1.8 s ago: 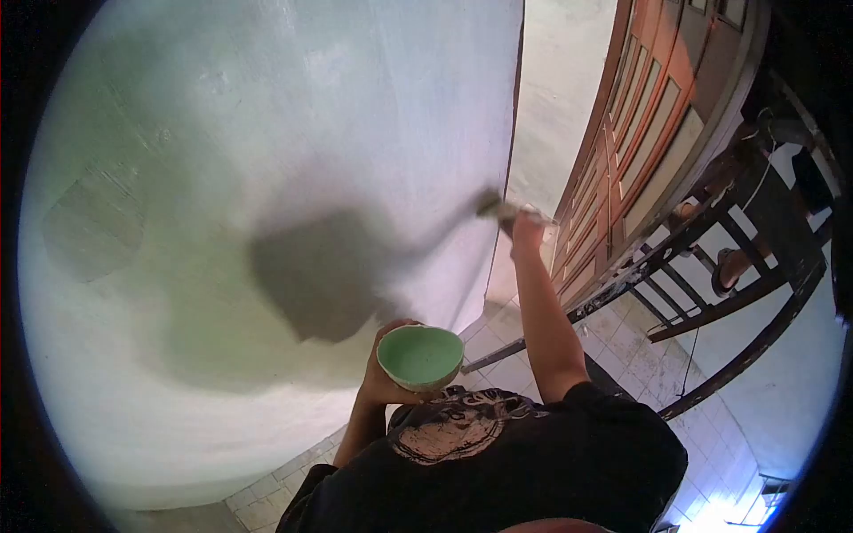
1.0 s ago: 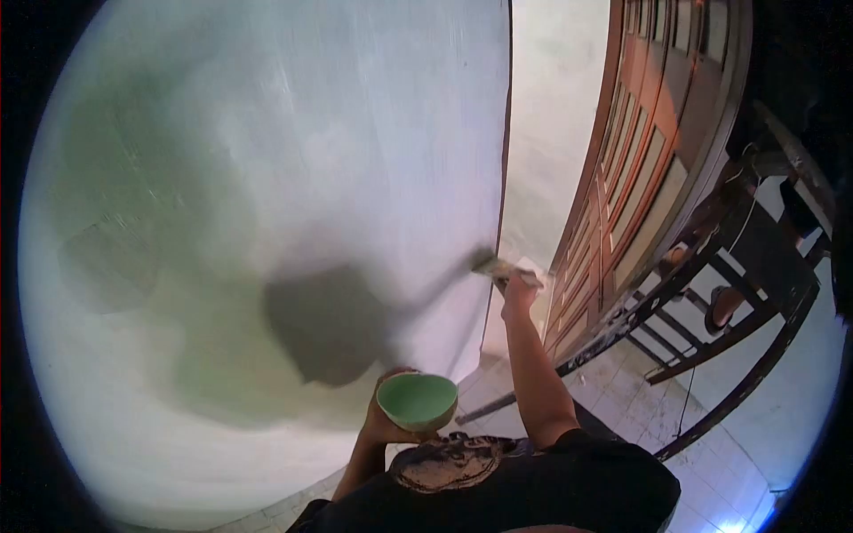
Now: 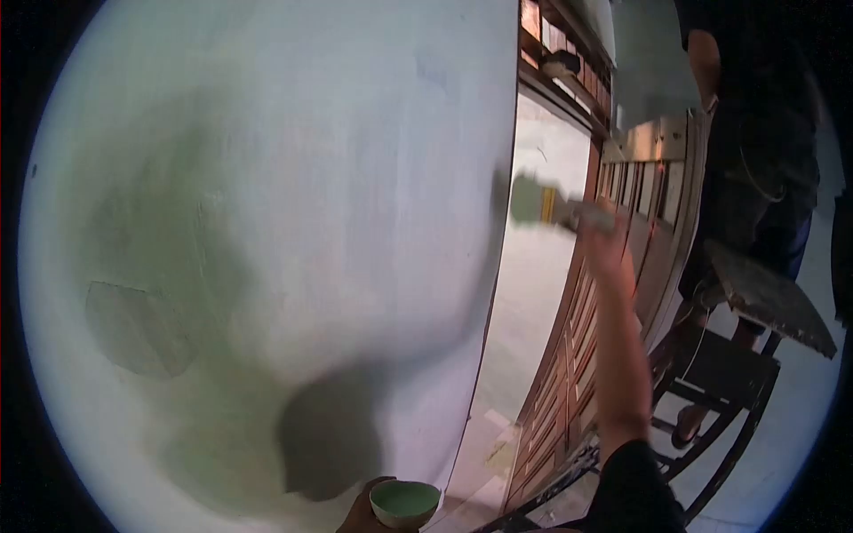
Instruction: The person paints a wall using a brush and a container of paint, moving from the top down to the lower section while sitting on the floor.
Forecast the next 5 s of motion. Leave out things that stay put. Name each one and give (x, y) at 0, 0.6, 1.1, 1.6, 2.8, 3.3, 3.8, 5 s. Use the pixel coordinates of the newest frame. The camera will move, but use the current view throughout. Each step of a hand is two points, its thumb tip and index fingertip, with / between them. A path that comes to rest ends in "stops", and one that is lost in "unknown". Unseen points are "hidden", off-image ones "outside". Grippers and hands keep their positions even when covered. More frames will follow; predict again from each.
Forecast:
small plastic container of green paint: (405, 504) (398, 509) (413, 518) (395, 526) (362, 526) (384, 529) (377, 531) outside
paintbrush with green-coated bristles: (560, 209) (531, 190) (521, 106) (526, 129) (525, 189) (504, 230) hidden (481, 414)
left hand: outside/(403, 480) outside/(380, 486) outside/(382, 492) outside/(389, 504) outside/(358, 512) outside/(370, 505) outside/(362, 505) outside/(375, 516)
right hand: (581, 220)/(582, 207) (537, 206)/(535, 192) (531, 105)/(526, 91) (537, 144)/(534, 131) (538, 192)/(532, 187) (514, 215)/(509, 232) (524, 234)/(516, 227) (486, 410)/(482, 410)

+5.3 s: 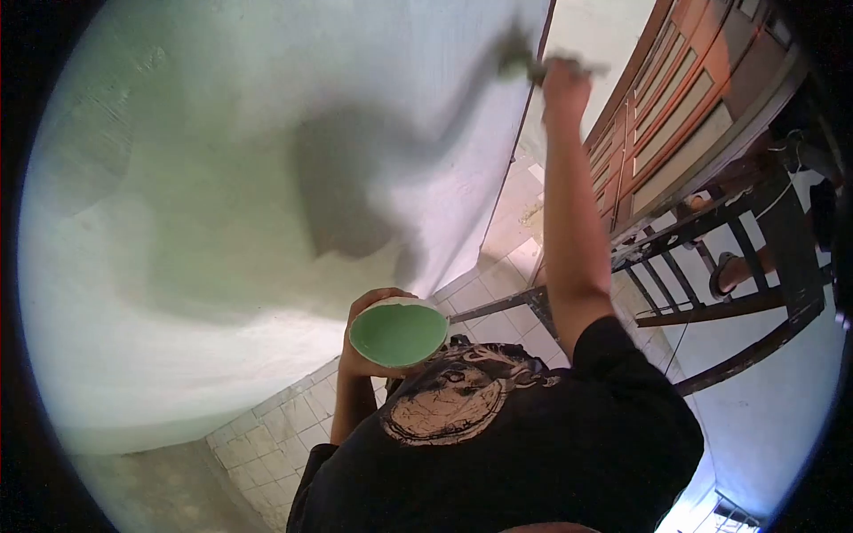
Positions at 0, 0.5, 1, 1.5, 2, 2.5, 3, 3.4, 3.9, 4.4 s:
small plastic container of green paint: (399, 334) (382, 334) (395, 328) (399, 325) (388, 326) (385, 321) (373, 310) (373, 307) (372, 301) (359, 346)
paintbrush with green-coated bristles: (544, 68) (503, 137) (564, 23) (506, 147) outside (539, 100) hidden hidden hidden hidden
left hand: (416, 378)/(387, 291) (396, 373)/(368, 290) (400, 375)/(386, 286) (396, 369)/(389, 283) (396, 372)/(373, 283) (401, 365)/(371, 283) (398, 347)/(362, 278) unknown
right hand: (555, 59)/(554, 59) (521, 138)/(515, 133) (589, 30)/(572, 19) (510, 142)/(507, 142) outside (545, 93)/(544, 96) unknown

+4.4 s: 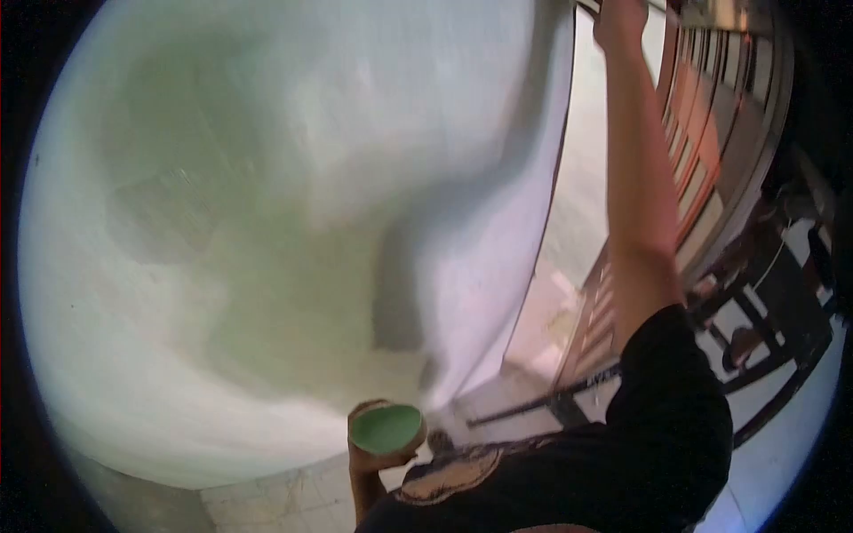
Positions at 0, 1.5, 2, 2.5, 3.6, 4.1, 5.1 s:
small plastic container of green paint: (388, 432) (449, 506) outside outside hidden hidden hidden
paintbrush with green-coated bristles: hidden (513, 366) (539, 475) outside (702, 523) outside (729, 510)
left hand: (414, 457)/(377, 403) outside/(429, 481) outside outside unknown
right hand: outside (518, 360)/(514, 362) (536, 473)/(534, 468) outside (702, 523)/(698, 525) outside (731, 509)/(725, 511)

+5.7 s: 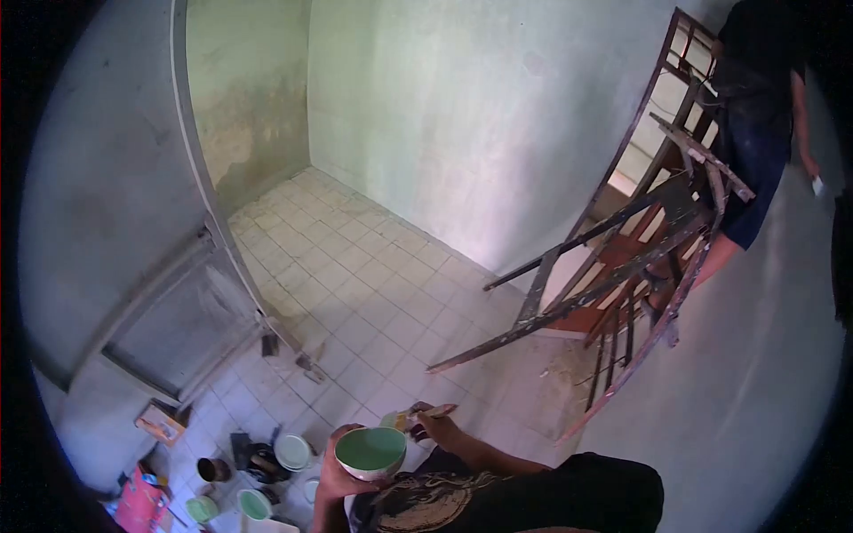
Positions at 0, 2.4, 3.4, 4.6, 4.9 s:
small plastic container of green paint: (371, 453) (362, 102) (336, 90) (332, 86) (330, 93)
paintbrush with green-coated bristles: (416, 417) hidden (357, 128) (351, 127) (350, 137)
left hand: (389, 487)/(361, 432) (358, 110)/(362, 100) (326, 91)/(342, 89) (323, 90)/(340, 83) (322, 98)/(337, 89)

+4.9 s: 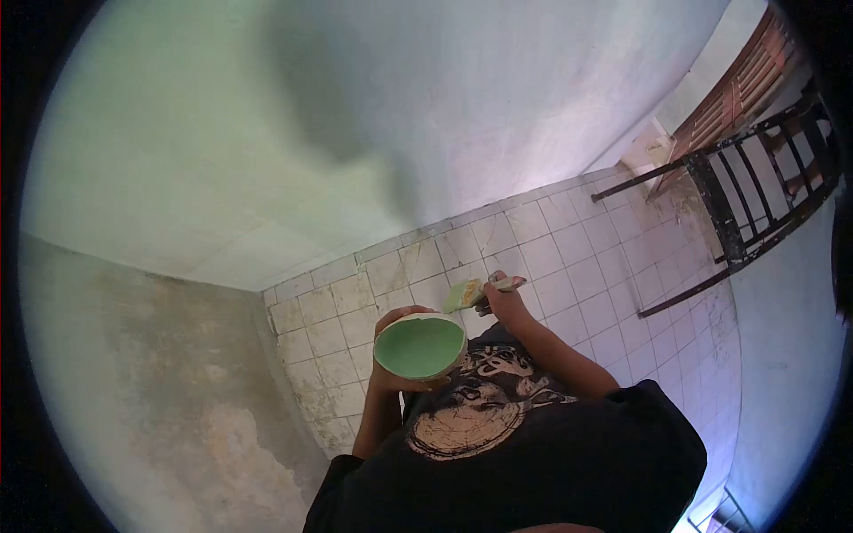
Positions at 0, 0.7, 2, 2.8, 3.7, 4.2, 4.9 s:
small plastic container of green paint: (420, 348) (444, 344) (467, 329) (470, 323) (485, 320) (513, 376) (546, 445)
paintbrush with green-coated bristles: (481, 290) (508, 289) (520, 281) (518, 282) (517, 284) (475, 306) (533, 370)
left hand: (441, 385)/(408, 309) (459, 375)/(437, 316) (470, 366)/(456, 298) (473, 359)/(466, 293) (490, 358)/(474, 291) unknown
right hand: (483, 286)/(485, 284) (509, 285)/(514, 282) (522, 280)/(524, 278) (520, 279)/(524, 276) (517, 281)/(519, 278) (477, 305)/(479, 300) (533, 374)/(532, 365)

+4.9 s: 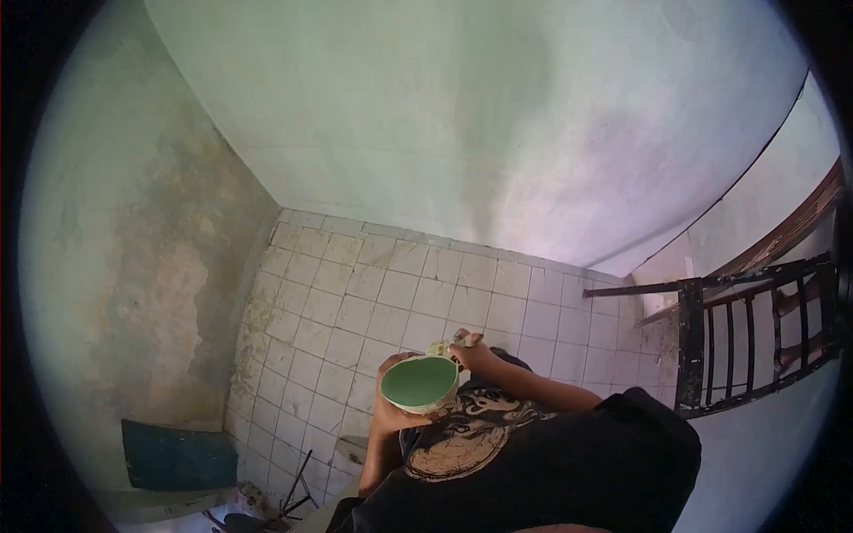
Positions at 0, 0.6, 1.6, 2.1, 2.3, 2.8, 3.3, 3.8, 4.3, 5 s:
small plastic container of green paint: (420, 384) (601, 335) (634, 314) (634, 321) (634, 328) (577, 366) (452, 375) (408, 329) (432, 232) (391, 167)
paintbrush with green-coated bristles: (450, 346) (587, 317) (601, 305) (609, 303) (607, 304) (560, 318) (493, 268) (457, 254) (468, 181) (394, 119)
left hand: (445, 421)/(412, 357) (614, 369)/(590, 307) (636, 311)/(617, 251) (641, 352)/(616, 294) (645, 358)/(610, 302) (600, 386)/(546, 352) (475, 400)/(417, 363) (426, 360)/(381, 310) (439, 262)/(414, 210) (388, 189)/(385, 148)
right hand: (447, 349)/(452, 343) (589, 315)/(587, 314) (597, 301)/(588, 314) (595, 309)/(592, 307) (589, 314)/(587, 311) (558, 316)/(554, 314) (515, 266)/(511, 245) (489, 251)/(480, 227) (491, 182)/(477, 166) (402, 127)/(391, 116)

